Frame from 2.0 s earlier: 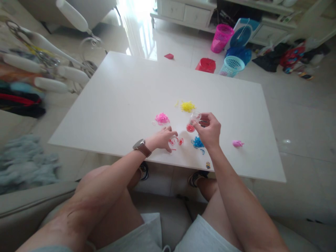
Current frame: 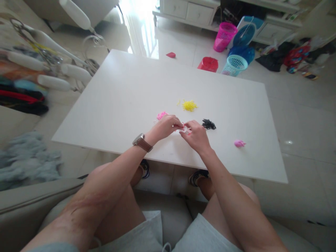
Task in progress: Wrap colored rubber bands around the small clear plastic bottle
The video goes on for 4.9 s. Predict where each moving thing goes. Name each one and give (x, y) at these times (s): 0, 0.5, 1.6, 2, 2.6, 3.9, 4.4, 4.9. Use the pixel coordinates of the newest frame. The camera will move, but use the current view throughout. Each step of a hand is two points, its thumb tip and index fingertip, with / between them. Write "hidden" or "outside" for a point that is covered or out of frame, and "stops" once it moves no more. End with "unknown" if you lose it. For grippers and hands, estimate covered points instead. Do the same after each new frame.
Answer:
small clear plastic bottle: (184, 131) (183, 130) (185, 129) (183, 132) (183, 132) (187, 125) stops
red rubber bands: (182, 127) (182, 126) (182, 126) (181, 137) (181, 137) (191, 127) (193, 128) (194, 129)
left hand: (182, 128)/(183, 131) (179, 126)/(182, 126) (179, 124)/(183, 126) (183, 124)/(184, 123) (180, 124)/(185, 123) (166, 112)/(169, 111) (165, 124)/(168, 122) (175, 115)/(175, 115)
right hand: (181, 131)/(182, 128) (180, 131)/(179, 128) (180, 129)/(180, 124) (179, 129)/(179, 126) (178, 129)/(180, 124) (185, 126)/(186, 119) stops

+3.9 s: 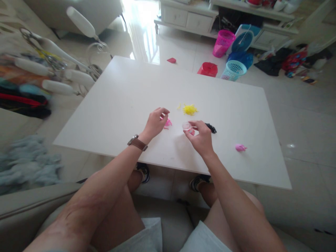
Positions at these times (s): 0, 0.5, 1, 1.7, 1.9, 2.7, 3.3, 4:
small clear plastic bottle: (188, 129) (188, 129) (188, 130) (187, 131) (187, 131) (187, 132) (184, 131) (182, 132)
pink rubber bands: (167, 123) (167, 123) (167, 123) (167, 123) (167, 123) (169, 123) (174, 127) (178, 130)
left hand: (167, 116)/(170, 115) (166, 128)/(168, 126) (176, 120)/(176, 119) (182, 126)/(184, 127) (183, 129)/(185, 128) (166, 122)/(168, 123) (178, 128)/(177, 129) (178, 130)/(178, 132)
right hand: (186, 130)/(186, 124) (186, 131)/(187, 125) (185, 132)/(185, 125) (182, 131)/(183, 126) (183, 132)/(183, 126) (185, 134)/(186, 128) (181, 133)/(181, 128) (178, 133)/(177, 130)

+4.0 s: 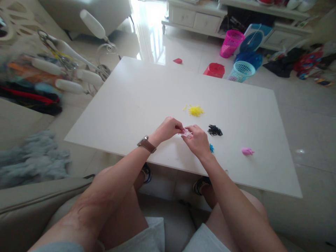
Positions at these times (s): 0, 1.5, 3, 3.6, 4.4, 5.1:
pink rubber bands: (184, 132) (174, 123) (177, 131) (180, 131) (183, 131) (185, 132)
left hand: (184, 132)/(183, 133) (180, 127)/(182, 127) (179, 131)/(182, 134) (180, 130)/(182, 132) (181, 131)/(183, 129) (183, 129)/(188, 123)

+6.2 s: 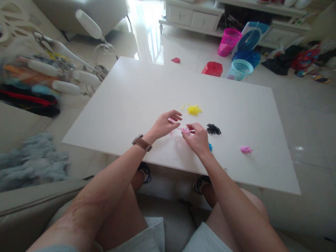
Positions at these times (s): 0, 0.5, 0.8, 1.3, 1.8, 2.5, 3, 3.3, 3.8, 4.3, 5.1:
small clear plastic bottle: (186, 132) (186, 131) (190, 124) (191, 125) (195, 127) (187, 131) (185, 132) (186, 131) (187, 131) (186, 131) (184, 126)
pink rubber bands: (185, 132) (185, 132) (172, 124) (172, 125) (174, 127) (180, 127) (181, 129) (183, 129) (186, 129) (185, 130) (184, 125)
left hand: (181, 124)/(182, 119) (181, 124)/(183, 125) (166, 121)/(168, 118) (173, 132)/(178, 119) (174, 127)/(176, 129) (181, 127)/(181, 129) (181, 128)/(181, 130) (181, 128)/(183, 128) (182, 129)/(186, 129) (184, 126)/(182, 125) (177, 115)/(174, 115)
right hand: (184, 132)/(184, 128) (183, 132)/(183, 128) (190, 125)/(195, 119) (193, 125)/(199, 121) (195, 126)/(199, 123) (186, 133)/(184, 127) (182, 133)/(180, 128) (183, 132)/(182, 128) (185, 132)/(184, 128) (183, 131)/(182, 127) (185, 126)/(188, 122)

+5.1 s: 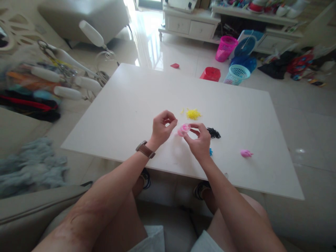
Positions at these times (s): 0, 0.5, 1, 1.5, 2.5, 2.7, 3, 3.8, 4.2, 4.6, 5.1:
small clear plastic bottle: (184, 130) (190, 128) (194, 129) (202, 127) (207, 133) (205, 132) (197, 134) (193, 134) (193, 134) (197, 131) (220, 126)
red rubber bands: hidden (185, 131) (190, 133) (197, 132) hidden hidden hidden hidden hidden hidden hidden
pink rubber bands: (183, 130) (187, 130) (191, 131) (199, 131) (205, 137) (206, 135) (199, 135) (193, 134) (193, 135) (196, 134) (216, 130)
left hand: (176, 120)/(174, 120) (165, 136)/(169, 134) (172, 134)/(174, 132) (177, 133)/(179, 134) (177, 125)/(179, 127) (183, 123)/(185, 126) (191, 128)/(192, 131) (189, 130)/(191, 131) (191, 129)/(195, 131) (186, 124)/(189, 125) (202, 158)/(208, 145)
right hand: (184, 131)/(188, 127) (190, 129)/(195, 124) (195, 128)/(201, 124) (204, 127)/(209, 123) (207, 130)/(210, 127) (203, 133)/(203, 129) (196, 134)/(193, 130) (191, 134)/(189, 132) (192, 133)/(192, 131) (198, 129)/(200, 124) (223, 123)/(230, 121)

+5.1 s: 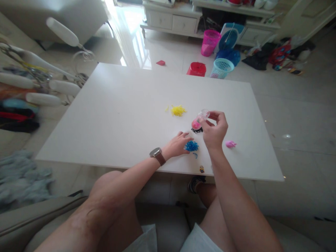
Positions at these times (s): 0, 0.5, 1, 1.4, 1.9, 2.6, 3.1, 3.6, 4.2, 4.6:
small clear plastic bottle: (200, 120) (204, 121) (190, 128) (177, 133) (173, 134) (174, 134) (174, 134) (174, 132) (173, 135) (172, 134)
pink rubber bands: (196, 125) (201, 126) (189, 132) (180, 134) (176, 135) (176, 135) (177, 136) hidden hidden hidden
blue rubber bands: (192, 146) (195, 146) (177, 133) (164, 128) (165, 128) (166, 131) stops
left hand: (189, 153)/(194, 140) (193, 145)/(196, 147) (180, 134)/(182, 133) (169, 129)/(169, 127) (167, 130)/(168, 127) (165, 131)/(171, 133) (166, 131)/(170, 132) (169, 130)/(175, 131) (168, 129)/(174, 129) (170, 128)/(172, 123)
right hand: (202, 117)/(208, 114) (206, 118)/(211, 115) (188, 126)/(190, 121) (174, 134)/(173, 130) (171, 135)/(169, 131) (171, 135)/(169, 131) (171, 135)/(169, 132) (172, 132)/(174, 125) stops

